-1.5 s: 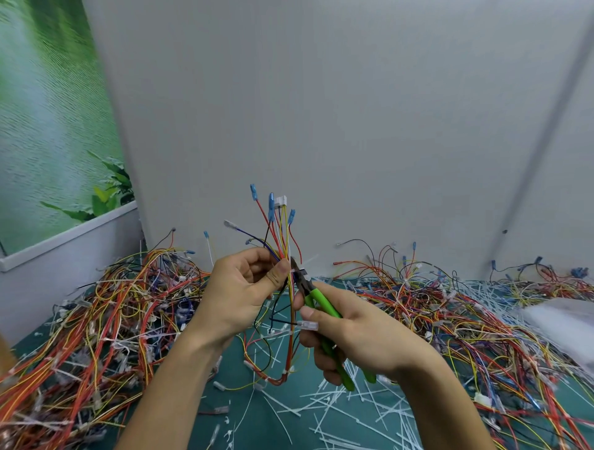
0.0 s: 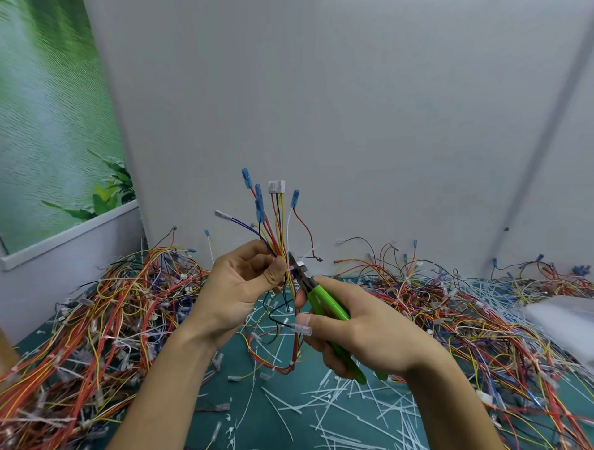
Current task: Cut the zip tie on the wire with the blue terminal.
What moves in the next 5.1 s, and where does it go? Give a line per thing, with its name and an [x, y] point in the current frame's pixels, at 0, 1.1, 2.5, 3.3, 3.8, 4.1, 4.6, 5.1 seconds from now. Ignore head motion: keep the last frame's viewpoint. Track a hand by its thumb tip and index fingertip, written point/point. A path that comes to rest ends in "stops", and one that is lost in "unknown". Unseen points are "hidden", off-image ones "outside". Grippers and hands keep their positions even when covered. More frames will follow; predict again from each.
left hand: [291, 261]/[290, 259] [284, 262]/[287, 262] [295, 269]/[295, 270] [295, 263]/[296, 266] [296, 264]/[294, 265] [294, 271]/[295, 267] [289, 251]/[294, 252] [287, 254]/[295, 244]
right hand: [300, 318]/[304, 310] [297, 312]/[302, 314] [308, 315]/[311, 321] [304, 318]/[307, 318] [306, 316]/[309, 318] [305, 321]/[303, 318] [301, 306]/[303, 307] [300, 302]/[304, 310]

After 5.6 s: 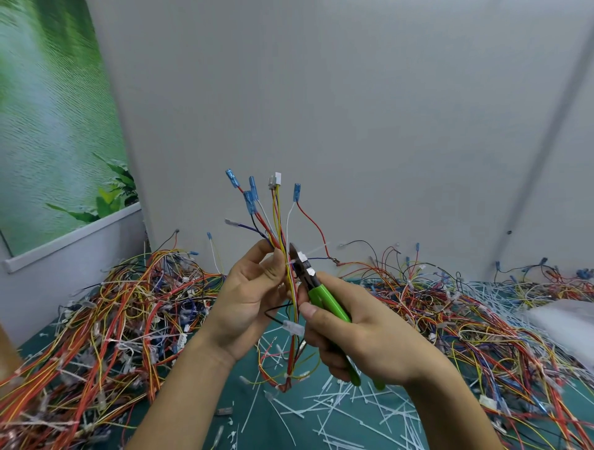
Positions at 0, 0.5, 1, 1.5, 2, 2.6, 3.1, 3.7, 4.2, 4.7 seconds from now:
green-handled wire cutters: [327, 302] [324, 304] [326, 307] [328, 312] stops
left hand: [291, 259]/[296, 249] [288, 257]/[298, 252] [285, 262]/[294, 256] [290, 266]/[290, 268] [288, 265]/[293, 267] [288, 269]/[293, 266] [291, 266]/[296, 266] stops
right hand: [304, 307]/[307, 313] [301, 305]/[305, 311] [298, 311]/[302, 314] [296, 317]/[303, 320] [304, 319]/[299, 320] [310, 320]/[297, 317] [309, 318]/[300, 318] [304, 313]/[301, 314] [304, 315]/[304, 314] [302, 321]/[305, 316]

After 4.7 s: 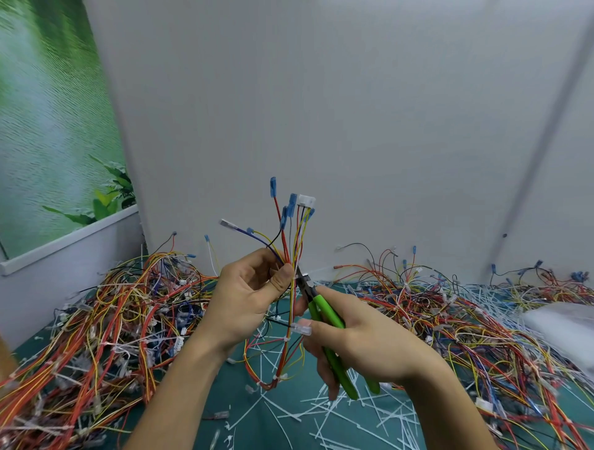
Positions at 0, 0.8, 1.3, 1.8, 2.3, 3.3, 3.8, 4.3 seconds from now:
green-handled wire cutters: [328, 315] [325, 310] [321, 309] [320, 307] [321, 306] [325, 309] [330, 309] [373, 267]
multicolored wire harness: [290, 289] [287, 284] [286, 285] [285, 282] [285, 281] [284, 279] [287, 281] [278, 277]
left hand: [292, 267]/[295, 267] [289, 264]/[293, 269] [290, 262]/[290, 273] [289, 258]/[290, 271] [288, 256]/[291, 270] [283, 255]/[286, 268] [287, 257]/[291, 269] [270, 245]/[274, 250]
right hand: [299, 324]/[302, 319] [300, 313]/[300, 317] [295, 311]/[297, 313] [295, 317]/[290, 310] [299, 311]/[292, 309] [303, 320]/[293, 310] [307, 310]/[303, 306] [347, 262]/[346, 258]

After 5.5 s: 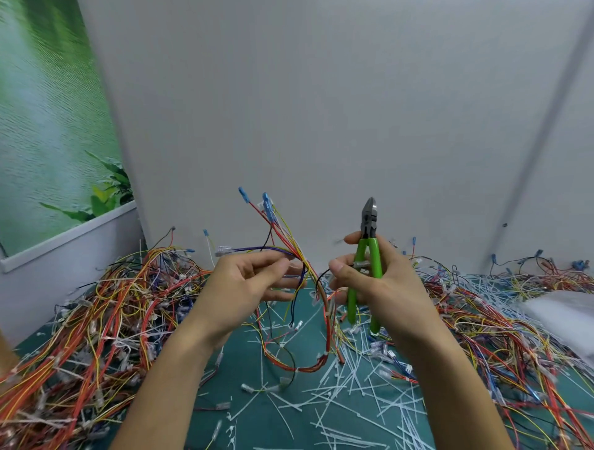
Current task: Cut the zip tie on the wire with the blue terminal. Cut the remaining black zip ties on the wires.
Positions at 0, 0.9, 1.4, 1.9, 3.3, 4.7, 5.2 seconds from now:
green-handled wire cutters: [367, 257] [336, 273] [384, 252] [387, 249] [357, 265] [341, 304] [341, 303]
multicolored wire harness: [312, 280] [307, 277] [351, 271] [349, 273] [317, 329] [295, 322] [293, 321]
left hand: [284, 263]/[298, 263] [284, 254]/[283, 246] [290, 250]/[288, 263] [330, 283]/[328, 300] [320, 270]/[318, 281] [289, 254]/[293, 231] [291, 255]/[302, 237]
right hand: [332, 263]/[342, 241] [300, 295]/[314, 267] [349, 249]/[359, 233] [356, 243]/[366, 228] [322, 267]/[336, 251] [324, 313]/[307, 311] [315, 306]/[307, 307]

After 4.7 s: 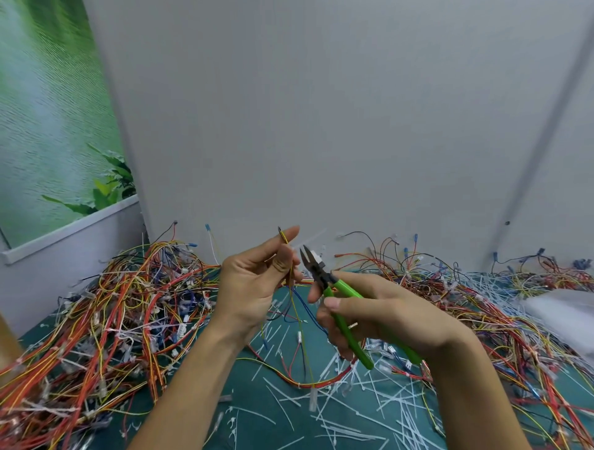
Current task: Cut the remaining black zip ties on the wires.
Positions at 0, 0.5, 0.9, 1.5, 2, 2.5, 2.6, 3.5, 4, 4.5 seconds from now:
green-handled wire cutters: [343, 299] [343, 297] [339, 295] [332, 294] [330, 291] [327, 288] [327, 287] [321, 290] stops
left hand: [292, 248]/[295, 226] [294, 249]/[305, 232] [299, 249]/[310, 235] [300, 252]/[315, 233] [300, 254]/[307, 240] [300, 249]/[293, 252] [299, 249]/[294, 253] stops
right hand: [326, 307]/[309, 305] [317, 300]/[309, 301] [314, 299]/[305, 299] [306, 295]/[307, 303] [303, 292]/[305, 298] [302, 285]/[301, 293] [301, 285]/[300, 293] [297, 288]/[305, 305] [292, 281]/[300, 300] [294, 280]/[302, 299]

